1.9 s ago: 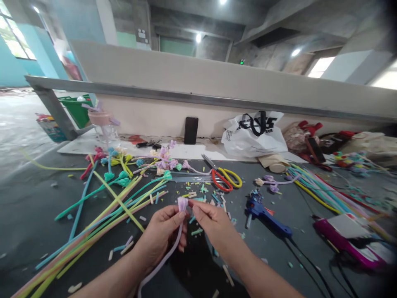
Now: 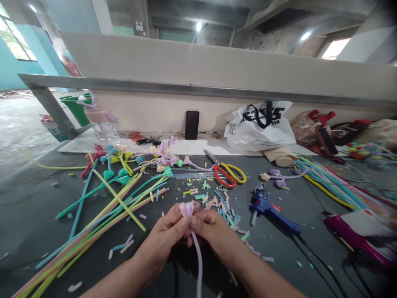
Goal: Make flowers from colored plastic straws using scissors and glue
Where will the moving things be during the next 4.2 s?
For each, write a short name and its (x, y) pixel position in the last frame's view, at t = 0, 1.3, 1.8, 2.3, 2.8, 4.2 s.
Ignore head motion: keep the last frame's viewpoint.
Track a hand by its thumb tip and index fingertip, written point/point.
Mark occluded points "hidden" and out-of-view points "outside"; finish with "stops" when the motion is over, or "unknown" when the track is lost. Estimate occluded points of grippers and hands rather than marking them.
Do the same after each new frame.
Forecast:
left hand: (190, 218)/(195, 224) (188, 217)/(187, 229) (188, 216)/(187, 230) (188, 217)/(187, 231) (187, 216)/(189, 227) (188, 220)/(190, 232)
right hand: (190, 214)/(188, 239) (196, 213)/(196, 214) (193, 216)/(195, 220) (194, 216)/(194, 221) (199, 214)/(196, 214) (197, 220)/(194, 224)

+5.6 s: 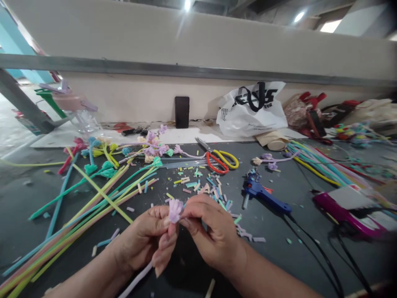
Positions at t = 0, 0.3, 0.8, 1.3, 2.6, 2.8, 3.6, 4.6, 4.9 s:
lilac straw flower with long stem: (175, 212) (174, 213) (171, 221) (170, 218) (174, 198) stops
left hand: (173, 222)/(171, 235) (172, 222)/(170, 235) (165, 233)/(162, 249) (165, 229)/(163, 243) (177, 202)/(178, 215) (178, 205)/(180, 217) (167, 201)/(168, 193) (171, 200)/(170, 204) (170, 200)/(170, 206)
right hand: (186, 219)/(181, 221) (186, 219)/(184, 226) (190, 220)/(184, 216) (189, 225)/(182, 219) (179, 202)/(172, 207) (175, 209)/(176, 230) (177, 201)/(177, 213) (179, 205)/(180, 219) (179, 204)/(181, 220)

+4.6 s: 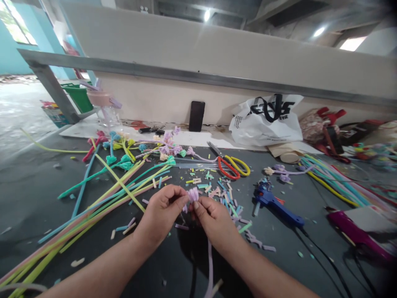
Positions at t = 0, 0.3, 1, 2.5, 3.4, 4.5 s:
left hand: (188, 197)/(187, 201) (187, 197)/(186, 203) (187, 200)/(190, 207) (187, 200)/(189, 208) (186, 202)/(193, 190) (185, 197)/(188, 198)
right hand: (194, 203)/(194, 217) (194, 202)/(196, 218) (194, 203)/(195, 219) (196, 206)/(201, 222) (198, 204)/(197, 218) (193, 202)/(193, 215)

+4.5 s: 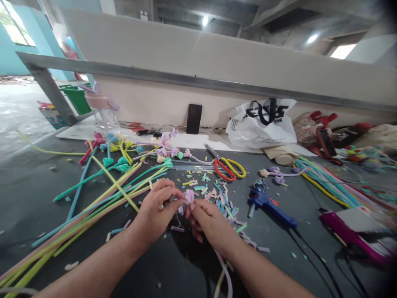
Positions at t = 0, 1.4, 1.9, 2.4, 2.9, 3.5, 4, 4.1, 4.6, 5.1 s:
lilac straw flower with long stem: (189, 198) (190, 201) (194, 210) (190, 203) (190, 200) (190, 200) (189, 201) (189, 201) (192, 199) (192, 203)
left hand: (181, 199)/(184, 200) (183, 203)/(187, 209) (186, 212)/(193, 195) (183, 207)/(189, 197) (180, 205)/(187, 200) (182, 203)/(184, 204) (183, 204)/(186, 211) (185, 206)/(188, 213) (181, 203)/(187, 202) (182, 204)/(187, 209)
right hand: (188, 203)/(188, 217) (191, 206)/(193, 222) (195, 217)/(195, 234) (187, 212)/(186, 223) (188, 207)/(186, 219) (186, 207)/(188, 221) (187, 208)/(187, 218) (188, 207)/(187, 217) (192, 205)/(189, 215) (191, 209)/(189, 218)

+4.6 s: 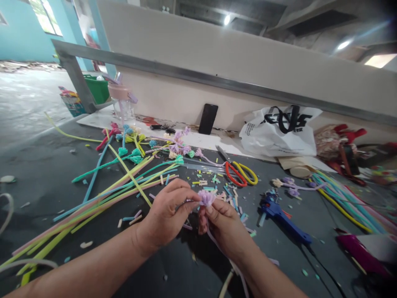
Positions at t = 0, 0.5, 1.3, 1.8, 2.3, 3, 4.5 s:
lilac straw flower with long stem: (207, 199) (206, 203) (206, 202) (207, 206) (211, 208) (214, 218) (207, 205)
left hand: (195, 201)/(202, 202) (197, 203)/(201, 209) (198, 205)/(203, 210) (190, 199)/(200, 197) (198, 209)/(203, 214) (202, 220)/(212, 200) (194, 207)/(197, 210)
right hand: (206, 205)/(201, 215) (204, 209)/(201, 218) (203, 208)/(201, 218) (206, 212)/(203, 222) (211, 216)/(208, 228) (217, 226)/(210, 237) (210, 212)/(206, 221)

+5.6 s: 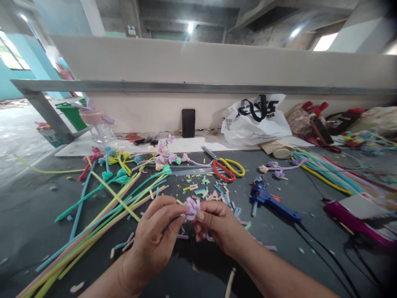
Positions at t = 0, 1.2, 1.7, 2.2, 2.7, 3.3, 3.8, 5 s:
lilac straw flower with long stem: (192, 209) (200, 219) (200, 224) (198, 224) (198, 224) (202, 210) (187, 213) (192, 208)
left hand: (178, 217)/(187, 211) (174, 219)/(184, 213) (181, 228)/(194, 226) (176, 231)/(194, 232) (178, 239)/(192, 239) (182, 218)/(191, 210) (193, 221)/(201, 216) (192, 213)/(190, 227)
right hand: (196, 214)/(195, 223) (205, 222)/(203, 232) (206, 226)/(202, 235) (204, 225)/(201, 234) (205, 225)/(204, 236) (207, 217)/(200, 221) (197, 223)/(190, 238) (199, 217)/(195, 196)

